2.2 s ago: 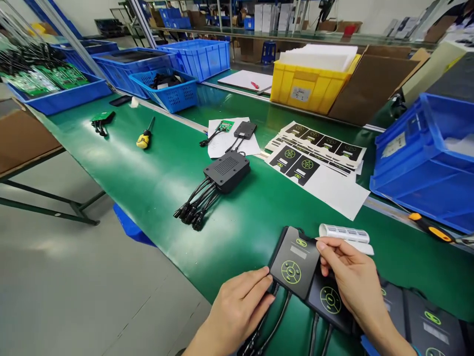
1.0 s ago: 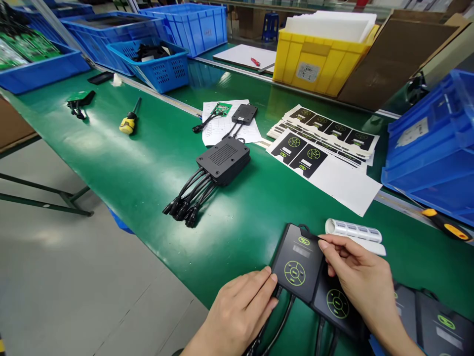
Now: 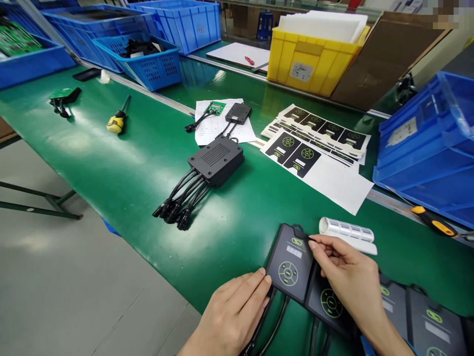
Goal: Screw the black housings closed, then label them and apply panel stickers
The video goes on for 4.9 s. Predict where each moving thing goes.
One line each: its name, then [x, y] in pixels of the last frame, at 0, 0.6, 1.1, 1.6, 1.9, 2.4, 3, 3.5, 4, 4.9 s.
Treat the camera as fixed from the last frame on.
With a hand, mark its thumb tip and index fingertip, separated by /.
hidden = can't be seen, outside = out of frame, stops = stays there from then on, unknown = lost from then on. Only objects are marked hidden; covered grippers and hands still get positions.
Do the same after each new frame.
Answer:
white work glove: hidden hidden hidden outside outside [381, 346] hidden outside outside outside
left hand: [263, 296]/[272, 281] [262, 295]/[274, 282] [263, 298]/[274, 282] [267, 302]/[273, 283] [267, 300]/[276, 287] [266, 302]/[278, 291] [245, 283]/[249, 251] [260, 284]/[260, 248] [253, 281]/[257, 246] [373, 304]/[391, 275]
right hand: [310, 243]/[310, 240] [315, 246]/[318, 230] [459, 279]/[442, 277] outside outside outside/[336, 278] outside/[295, 285] outside/[465, 341] outside/[298, 267] unknown

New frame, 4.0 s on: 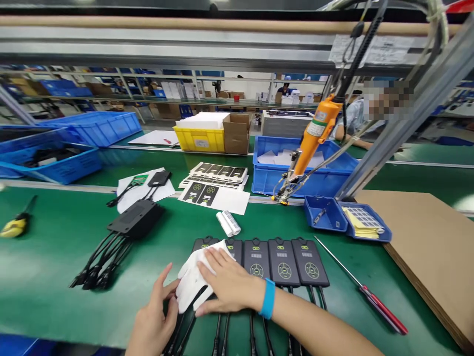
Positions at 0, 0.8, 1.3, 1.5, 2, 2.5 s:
white work glove: [199, 273] [313, 235] [356, 221] stops
bunch of black housings with cables: [256, 260] [256, 260] [255, 261] [255, 257] [265, 265] [265, 264]
left hand: [173, 294]/[171, 266] [242, 259]/[247, 238] [307, 301]/[300, 242] [302, 297]/[297, 235] [274, 297]/[281, 230] [240, 294]/[255, 230]

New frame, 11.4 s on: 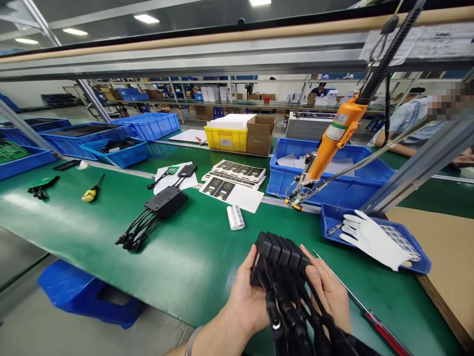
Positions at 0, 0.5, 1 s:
bunch of black housings with cables: [280, 261] [302, 276] hidden
left hand: [260, 243]/[284, 256] [288, 254]/[310, 282] unknown
right hand: [305, 266]/[299, 247] [329, 306]/[321, 256] unknown

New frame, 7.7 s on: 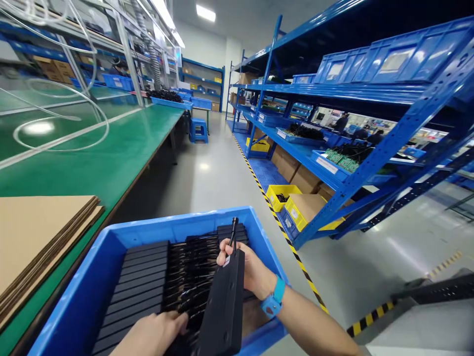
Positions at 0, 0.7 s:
black housing with green panel sticker: [224, 305] [213, 303]
right hand: [224, 246]/[222, 248] [213, 258]/[218, 251]

